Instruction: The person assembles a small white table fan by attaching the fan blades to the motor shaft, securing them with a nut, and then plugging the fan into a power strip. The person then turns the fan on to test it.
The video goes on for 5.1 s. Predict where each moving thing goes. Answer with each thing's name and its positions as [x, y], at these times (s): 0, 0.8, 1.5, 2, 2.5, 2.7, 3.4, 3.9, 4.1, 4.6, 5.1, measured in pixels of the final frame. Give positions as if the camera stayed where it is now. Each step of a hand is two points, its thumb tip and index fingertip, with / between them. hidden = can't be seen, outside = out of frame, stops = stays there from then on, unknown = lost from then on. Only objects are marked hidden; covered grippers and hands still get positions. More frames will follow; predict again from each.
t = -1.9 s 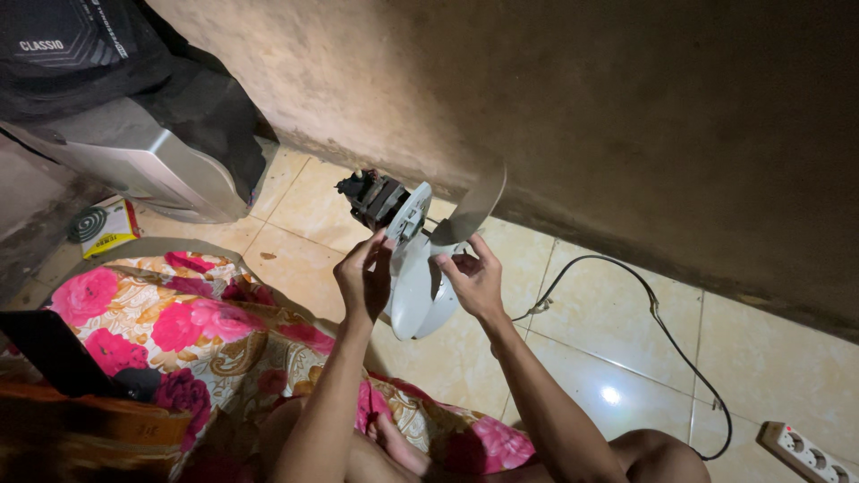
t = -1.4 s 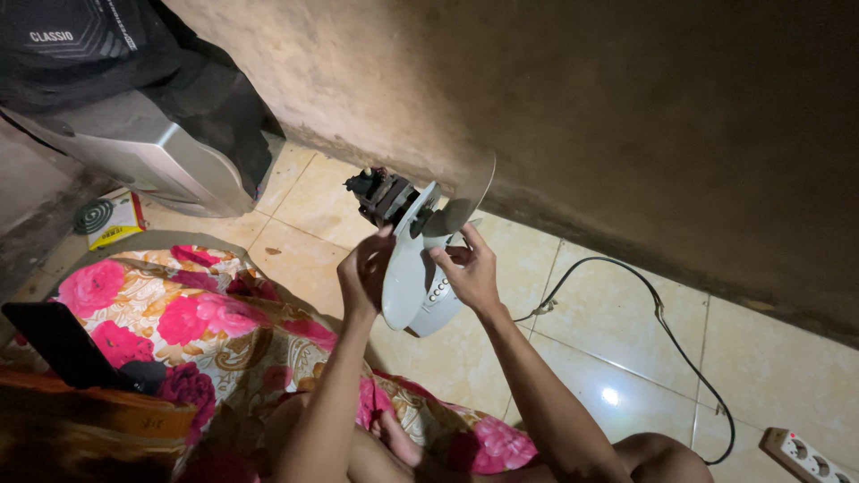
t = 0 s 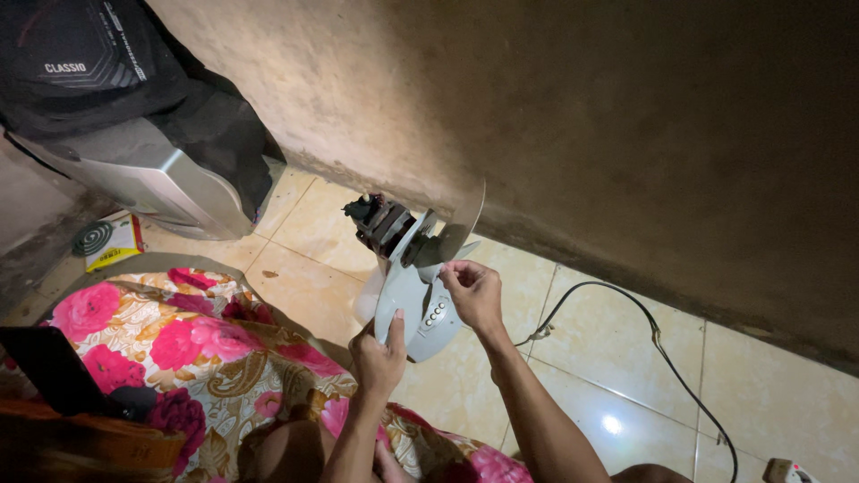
round grey blade nut: hidden [503, 372] [509, 361] [509, 366] [508, 332] [515, 300] [519, 277] [518, 289] [519, 295] stops
left hand: [400, 315]/[398, 314] [393, 315]/[390, 317] [390, 322]/[381, 324] [394, 325]/[377, 318] [394, 323]/[390, 331] [396, 319]/[390, 325] stops
right hand: [443, 269]/[443, 271] [484, 282]/[481, 275] [500, 386]/[505, 346] [502, 388]/[494, 357] [493, 341]/[503, 320] [496, 309]/[512, 287] [549, 288]/[529, 253] [539, 312]/[528, 262] [514, 324]/[515, 267] [486, 314]/[517, 264] [500, 325]/[527, 266]

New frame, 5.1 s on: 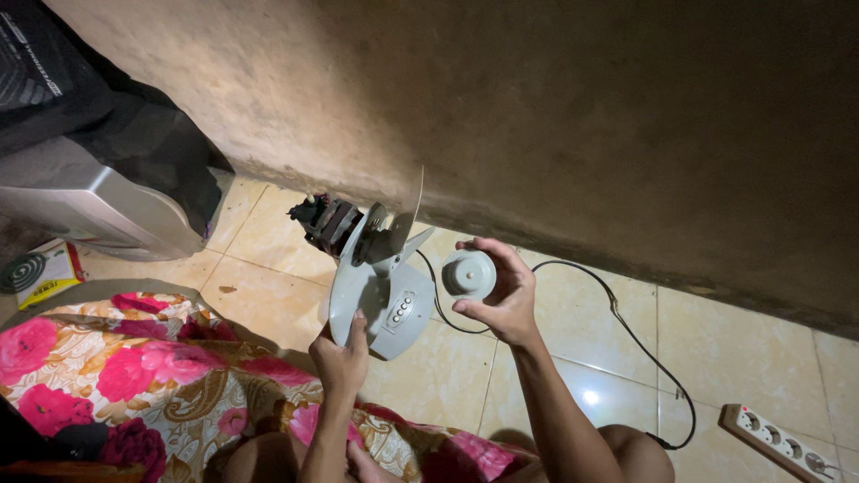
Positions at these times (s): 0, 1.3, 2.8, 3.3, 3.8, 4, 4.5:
round grey blade nut: [468, 275] [434, 274] [408, 261] stops
right hand: [455, 305]/[476, 246] [449, 277]/[435, 259] [410, 275]/[416, 251] stops

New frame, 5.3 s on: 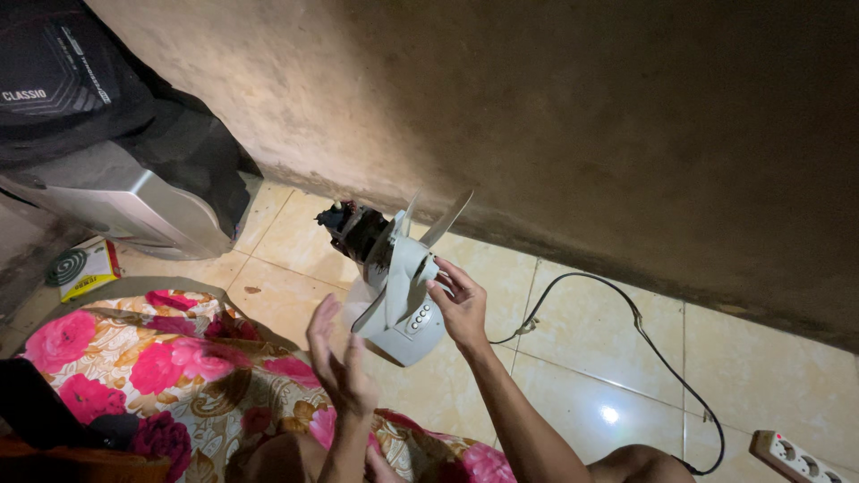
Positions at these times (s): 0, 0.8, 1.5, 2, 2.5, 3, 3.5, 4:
left hand: [356, 336]/[326, 301] [365, 332]/[364, 334] stops

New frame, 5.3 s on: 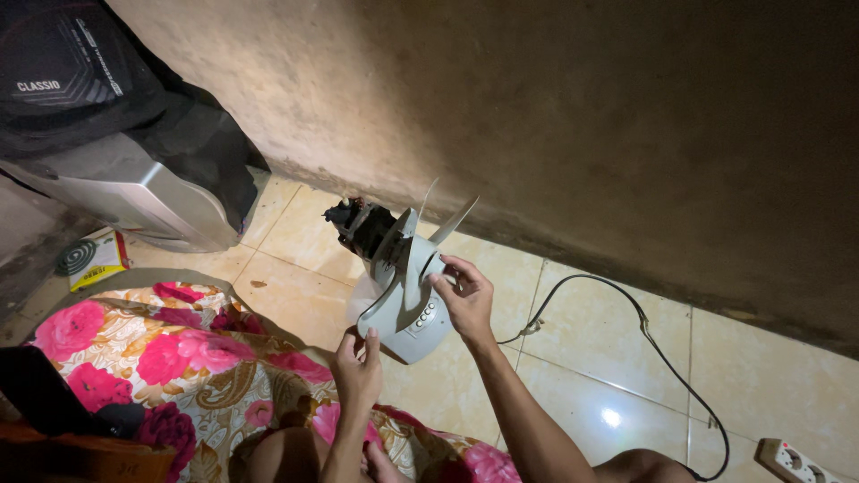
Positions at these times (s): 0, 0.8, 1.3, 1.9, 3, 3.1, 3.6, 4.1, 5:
left hand: [374, 332]/[372, 330] [373, 333]/[372, 330] [374, 334]/[370, 331] [373, 332]/[373, 334] [394, 333]/[354, 300] [411, 317]/[377, 284] [407, 300]/[396, 277] [408, 295]/[392, 264] [408, 287]/[406, 260]

